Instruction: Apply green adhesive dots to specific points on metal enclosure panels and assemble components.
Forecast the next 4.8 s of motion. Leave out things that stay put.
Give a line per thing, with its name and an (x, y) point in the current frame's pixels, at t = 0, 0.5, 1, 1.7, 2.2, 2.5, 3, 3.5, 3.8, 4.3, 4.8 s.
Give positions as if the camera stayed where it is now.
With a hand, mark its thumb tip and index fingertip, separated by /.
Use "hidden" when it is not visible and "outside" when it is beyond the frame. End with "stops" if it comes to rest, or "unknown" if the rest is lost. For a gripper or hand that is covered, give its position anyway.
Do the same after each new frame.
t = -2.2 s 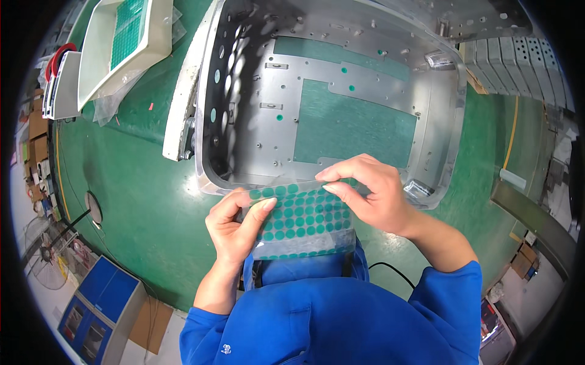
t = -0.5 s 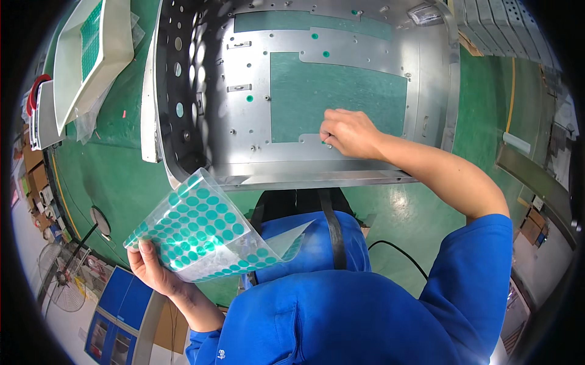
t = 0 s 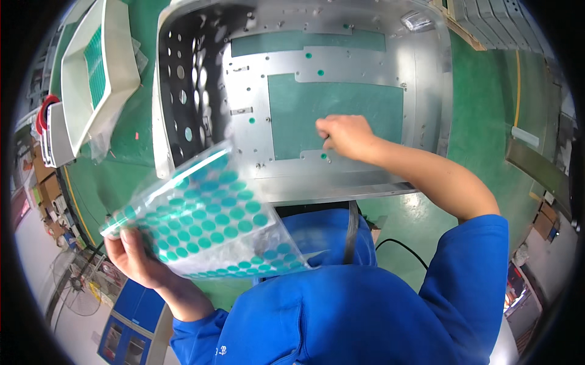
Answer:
clear sheet of green adhesive dots: (203, 224) (325, 106) (317, 77) (306, 59) (306, 63) (306, 64) (305, 63) (306, 63) (292, 98) (332, 177) (324, 305)
left hand: (125, 223)/(120, 212) (290, 44)/(282, 36) (306, 21)/(297, 21) (287, 11)/(281, 11) (289, 16)/(283, 16) (288, 17)/(282, 17) (288, 16)/(281, 17) (277, 16)/(266, 20) (267, 68)/(267, 56) (276, 174)/(306, 160) (281, 302)/(307, 308)
right hand: (327, 142)/(326, 131) (386, 71)/(390, 51) (386, 74)/(389, 64) (396, 126)/(398, 127) (395, 125)/(396, 126) (396, 124)/(396, 125) (394, 124)/(394, 126) (385, 132)/(398, 127) (400, 100)/(404, 89) (344, 137)/(336, 122) (341, 294)/(333, 290)

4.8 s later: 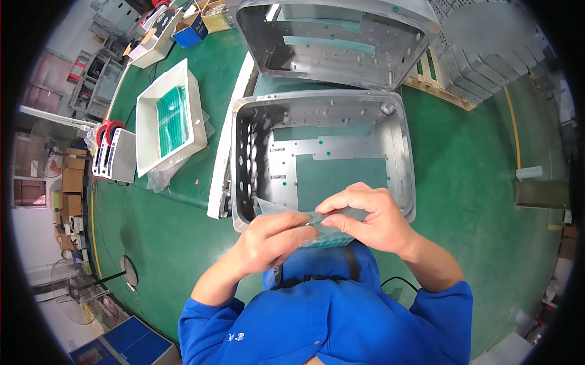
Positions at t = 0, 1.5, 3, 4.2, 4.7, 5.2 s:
clear sheet of green adhesive dots: (322, 233) (332, 284) (326, 288) (273, 286) (271, 285) (280, 287)
left hand: (299, 242)/(313, 228) (317, 275)/(319, 272) (306, 280)/(310, 277) (267, 281)/(267, 278) stops
right hand: (329, 224)/(324, 215) (382, 223)/(384, 221) (379, 219)/(388, 217) (274, 275)/(273, 272) (275, 272)/(273, 271) (292, 226)/(293, 224)

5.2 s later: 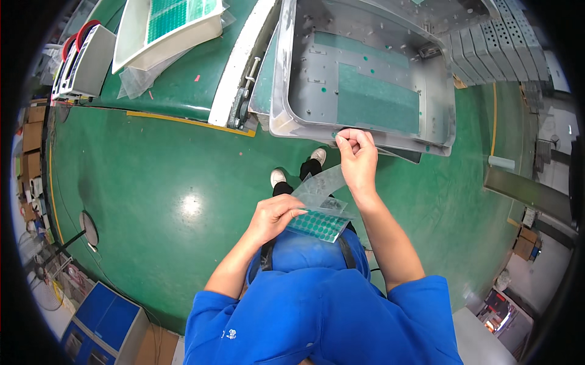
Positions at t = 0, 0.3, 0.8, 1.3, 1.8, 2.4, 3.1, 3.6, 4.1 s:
clear sheet of green adhesive dots: (318, 222) (319, 223) (322, 224) (312, 222) (215, 168) (155, 76) (110, 88) outside outside
metal enclosure with cutouts: (364, 80) (364, 80) (364, 80) (364, 80) (367, 76) (388, 37) (387, 32) (375, 33) (369, 48)
left hand: (302, 212)/(302, 208) (301, 211)/(303, 209) (304, 214)/(305, 210) (288, 213)/(288, 210) (163, 154)/(164, 153) (105, 74)/(107, 77) (72, 92)/(70, 94) unknown
right hand: (338, 138)/(340, 137) (338, 136)/(340, 135) (337, 134)/(340, 133) (340, 159)/(339, 135) (387, 133)/(396, 135) outside outside outside outside

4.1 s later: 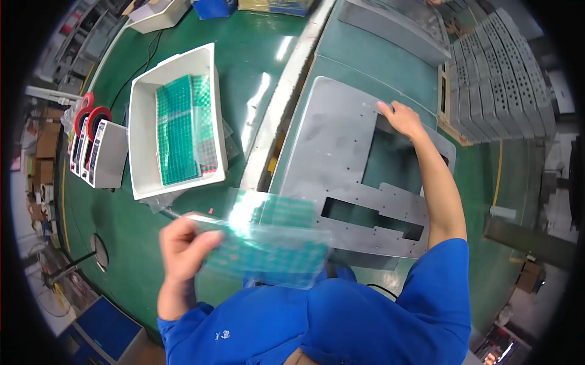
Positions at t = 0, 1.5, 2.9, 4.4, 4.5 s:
clear sheet of green adhesive dots: (270, 239) (391, 187) (374, 201) (354, 192) (354, 192)
left hand: (218, 231)/(214, 230) (382, 170)/(378, 173) (358, 188)/(358, 187) (340, 177)/(340, 181) (340, 177)/(339, 180)
right hand: (383, 105)/(394, 107) (410, 143)/(409, 142) (377, 182)/(373, 176) (360, 151)/(361, 149) (360, 151)/(361, 149)

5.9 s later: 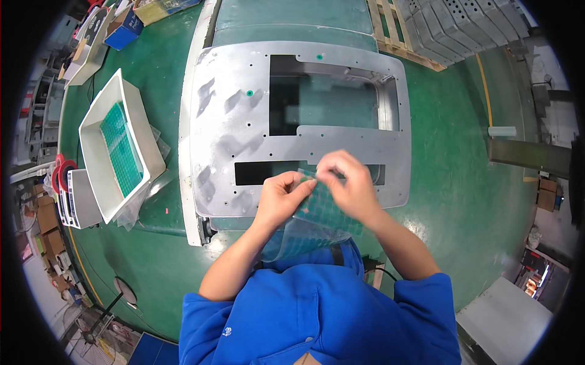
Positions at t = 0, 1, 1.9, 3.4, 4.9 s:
clear sheet of green adhesive dots: (315, 216) (322, 200) (318, 219) (323, 187) (357, 144)
green adhesive dot: hidden hidden (312, 166) (314, 153) (314, 153)
left hand: (314, 184)/(311, 190) (301, 184)/(298, 191) (306, 194)/(300, 199) (306, 167)/(301, 161) (349, 107)/(344, 104)
right hand: (325, 171)/(326, 167) (329, 133)/(331, 128) (318, 168)/(319, 165) (352, 172)/(353, 162) (404, 114)/(405, 113)

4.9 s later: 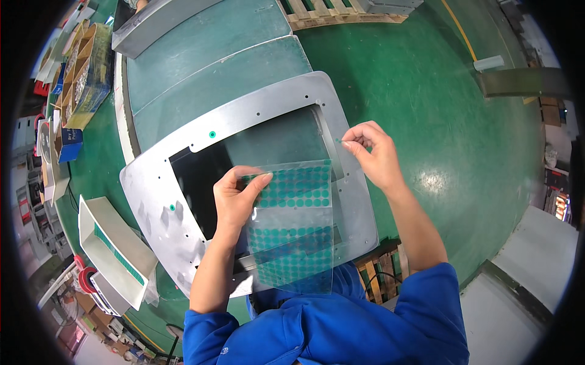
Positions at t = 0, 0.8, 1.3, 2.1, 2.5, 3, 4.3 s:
clear sheet of green adhesive dots: (291, 219) (291, 222) (278, 244) (262, 326) (264, 313) (263, 313) (243, 309)
green adhesive dot: (340, 141) (336, 140) (332, 137) (330, 162) stops
left hand: (269, 176)/(262, 174) (265, 182)/(259, 178) (239, 210)/(231, 205) (235, 307)/(229, 304) (235, 296)/(230, 292) (232, 298)/(227, 293) (215, 304)/(209, 301)
right hand: (346, 145)/(347, 142) (344, 139)/(344, 138) (338, 137)/(342, 126) (281, 299)/(279, 297) (312, 247)/(311, 245) (312, 240)/(313, 238) (256, 273)/(251, 264)

